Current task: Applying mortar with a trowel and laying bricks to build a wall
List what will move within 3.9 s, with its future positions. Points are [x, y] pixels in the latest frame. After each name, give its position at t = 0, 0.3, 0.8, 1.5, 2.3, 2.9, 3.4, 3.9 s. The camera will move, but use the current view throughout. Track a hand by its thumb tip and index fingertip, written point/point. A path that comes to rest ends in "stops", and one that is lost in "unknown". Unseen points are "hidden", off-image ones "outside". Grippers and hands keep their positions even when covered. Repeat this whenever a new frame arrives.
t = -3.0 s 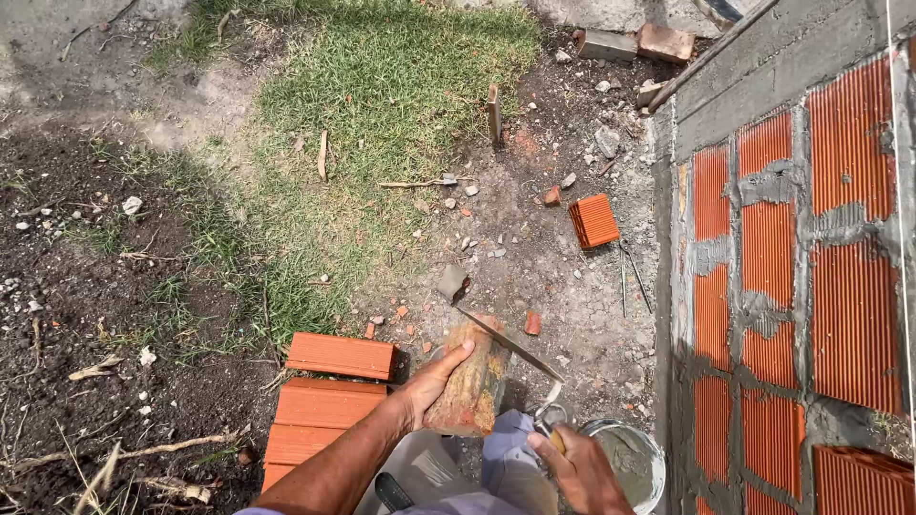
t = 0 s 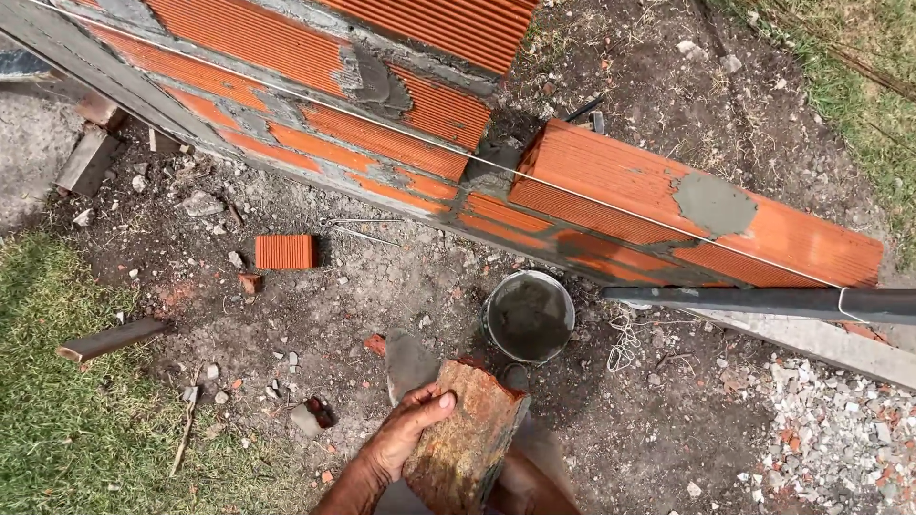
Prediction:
weathered solid brick piece: [462, 436] [462, 434] [444, 350] [421, 322] stops
trowel with a wooden handle: hidden [503, 390] [581, 371] [565, 340] [546, 340] [561, 343] [557, 358] [524, 343]
mortar bucket: [528, 316] [528, 316] [528, 316] [544, 313] [554, 321] [559, 324] [559, 328] [548, 324]
left hand: [450, 403]/[450, 390] [451, 400]/[453, 396] [447, 354]/[440, 349] [507, 321]/[504, 307] [525, 327]/[525, 311] [530, 332]/[534, 317] [531, 334]/[535, 322] [504, 333]/[503, 319]

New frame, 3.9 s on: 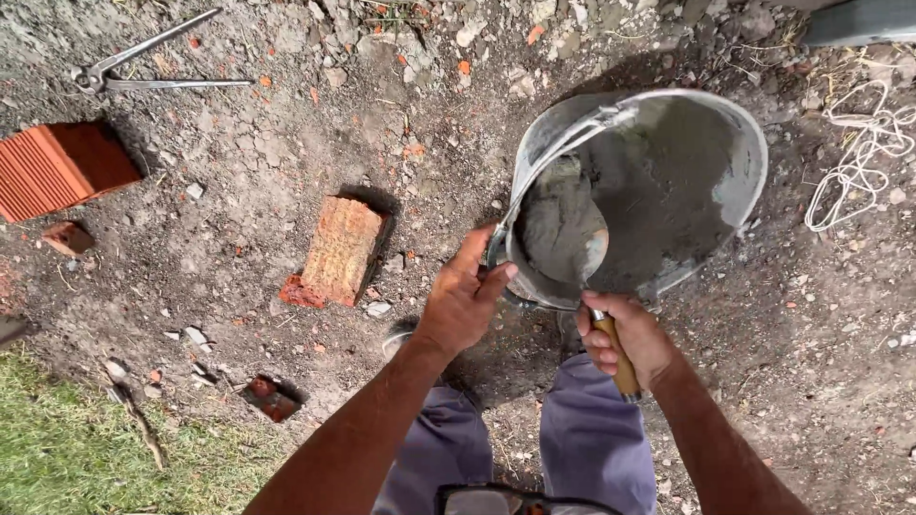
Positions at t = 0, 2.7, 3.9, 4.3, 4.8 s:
mortar bucket: [637, 197] [563, 244] stops

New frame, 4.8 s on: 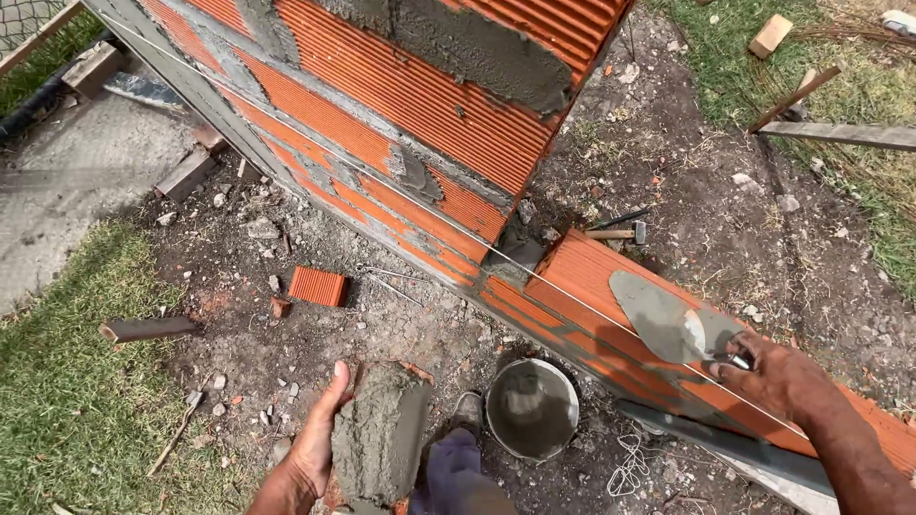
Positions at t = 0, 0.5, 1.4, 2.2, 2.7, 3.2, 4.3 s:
weathered solid brick piece: [381, 435] [424, 435] [561, 338] [554, 232] [536, 236] [528, 243] [530, 244]
trowel with a wooden handle: [681, 329] [670, 313] [670, 313] [670, 313] [670, 313] [670, 313] hidden
left hand: [339, 370]/[353, 375] [434, 329]/[462, 346] [369, 217]/[402, 251] [271, 444]/[294, 461] unknown
right hand: [713, 368]/[719, 346] [505, 485]/[462, 343] [575, 393]/[624, 285] [555, 262]/[583, 193] [526, 251]/[546, 211] [513, 246]/[542, 220] [505, 248]/[523, 255]

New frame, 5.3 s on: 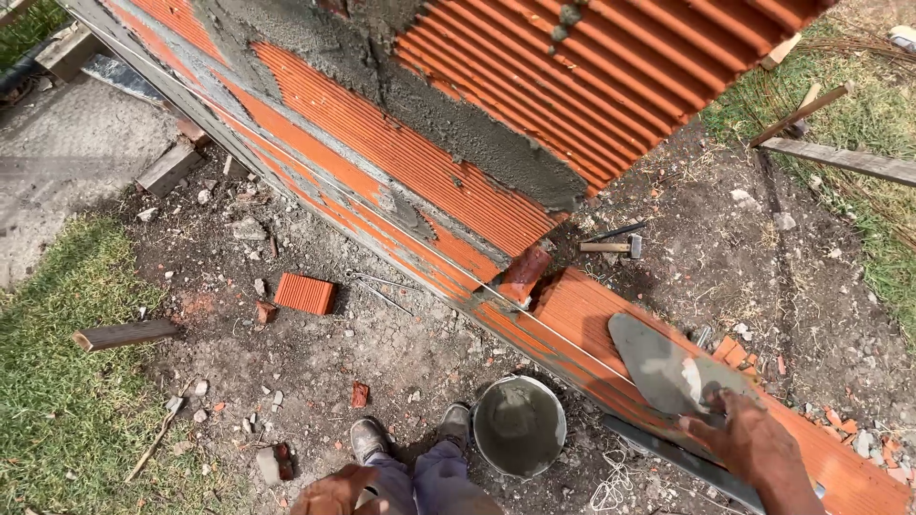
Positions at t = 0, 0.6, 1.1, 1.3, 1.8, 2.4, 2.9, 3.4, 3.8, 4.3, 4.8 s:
trowel with a wooden handle: [684, 379] [603, 332] [566, 290] [563, 286] [554, 288] [567, 279] [561, 283] [556, 282] [561, 280] [572, 273] [585, 287]
right hand: [683, 418]/[708, 398] [631, 393]/[629, 416] [594, 343]/[586, 358] [594, 339]/[583, 356] [590, 335]/[581, 353] [590, 334]/[582, 353] [589, 333]/[582, 354] [589, 333]/[582, 353] [587, 333]/[579, 352] [590, 328]/[580, 348] [604, 340]/[595, 352]

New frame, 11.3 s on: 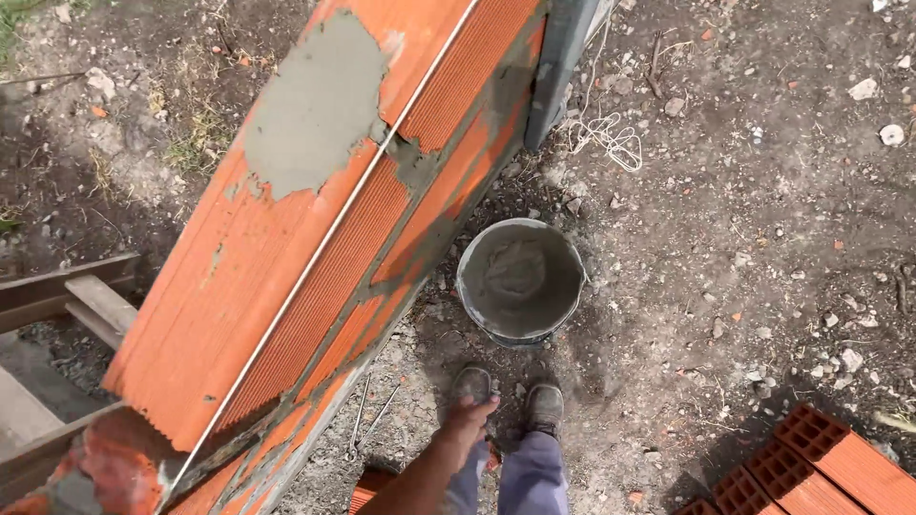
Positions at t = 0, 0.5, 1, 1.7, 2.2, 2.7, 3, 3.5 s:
mortar bucket: [521, 280] [522, 265] outside outside outside outside outside outside
left hand: [498, 397]/[488, 400] [511, 326]/[507, 327] outside/[427, 490] outside outside outside outside outside

